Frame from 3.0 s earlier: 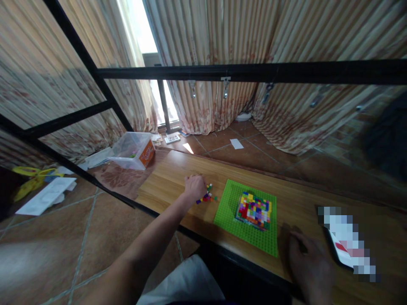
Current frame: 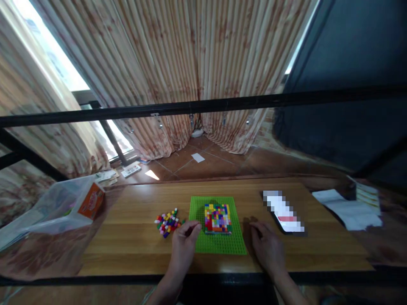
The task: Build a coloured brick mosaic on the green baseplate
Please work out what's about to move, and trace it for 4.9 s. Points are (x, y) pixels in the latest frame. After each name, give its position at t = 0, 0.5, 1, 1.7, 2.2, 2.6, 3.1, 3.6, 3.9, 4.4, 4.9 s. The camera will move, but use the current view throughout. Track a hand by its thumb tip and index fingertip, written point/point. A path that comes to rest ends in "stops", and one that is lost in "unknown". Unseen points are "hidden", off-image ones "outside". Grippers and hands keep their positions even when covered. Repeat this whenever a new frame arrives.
small red brick: (199, 223) (191, 235) (169, 260) (182, 276) (205, 221) (211, 210) (212, 211) hidden hidden hidden hidden
left hand: (200, 226)/(201, 228) (195, 241)/(194, 238) (167, 268)/(171, 261) (182, 284)/(185, 278) (203, 222)/(207, 221) (210, 211)/(213, 211) (210, 212)/(210, 208) (213, 213)/(211, 204) (214, 213)/(211, 205) (213, 209)/(213, 204) (213, 209)/(214, 206)

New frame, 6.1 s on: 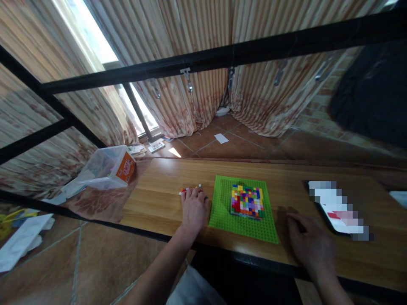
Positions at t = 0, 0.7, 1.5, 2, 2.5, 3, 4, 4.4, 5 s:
small red brick: hidden hidden hidden hidden hidden hidden hidden (220, 200) (240, 194)
left hand: (206, 199)/(207, 199) (228, 194)/(235, 191) (234, 192)/(239, 192) (234, 191)/(238, 194) (235, 188)/(234, 182) (237, 189)/(240, 185) (194, 203)/(198, 202) (217, 200)/(222, 201) (238, 195)/(241, 196)

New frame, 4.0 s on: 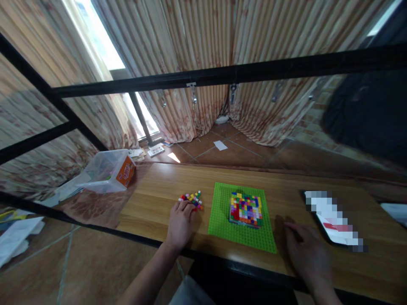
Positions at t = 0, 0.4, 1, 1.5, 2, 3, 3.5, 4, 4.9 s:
small red brick: hidden (220, 207) (240, 202) (239, 203) hidden hidden hidden hidden hidden
left hand: (194, 210)/(198, 209) (218, 207)/(222, 208) (238, 203)/(241, 204) (237, 202)/(237, 204) (233, 197)/(232, 190) (241, 197)/(238, 190) (241, 197)/(239, 190) (243, 197)/(240, 190) (232, 204)/(230, 194)

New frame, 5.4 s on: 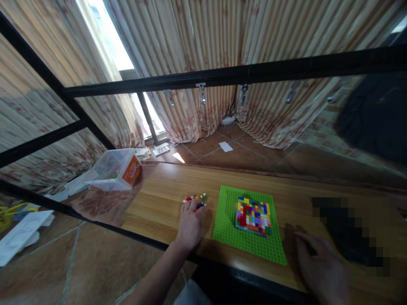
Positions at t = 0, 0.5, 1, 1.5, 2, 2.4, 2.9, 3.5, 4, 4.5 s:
small orange-red brick: (212, 208) (218, 207) (242, 202) (241, 200) (233, 197) (242, 199) (244, 201) hidden hidden hidden
small purple brick: (192, 216) (192, 216) (192, 216) (192, 216) (192, 216) (192, 216) (192, 216) hidden hidden (214, 211)
left hand: (204, 212)/(210, 210) (218, 210)/(222, 211) (239, 205)/(244, 206) (238, 204)/(242, 201) (234, 198)/(235, 192) (242, 200)/(247, 196) (243, 200)/(249, 198) (204, 216)/(207, 211) (191, 218)/(195, 215) (213, 212)/(217, 211)

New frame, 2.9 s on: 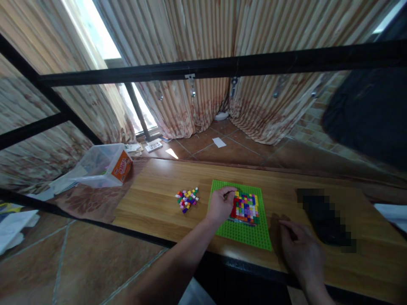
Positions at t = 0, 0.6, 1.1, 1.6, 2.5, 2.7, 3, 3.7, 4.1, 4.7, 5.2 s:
small purple brick: (184, 210) hidden hidden (205, 204) (227, 192) (229, 192) (232, 191) (233, 192) hidden hidden hidden
left hand: (233, 193)/(239, 191) (196, 209)/(199, 204) (184, 211)/(187, 209) (204, 205)/(209, 204) (227, 193)/(229, 197) (229, 194)/(231, 197) (233, 193)/(231, 191) (235, 194)/(236, 192) (210, 186)/(212, 186) (197, 188)/(198, 190) (193, 195)/(196, 199)

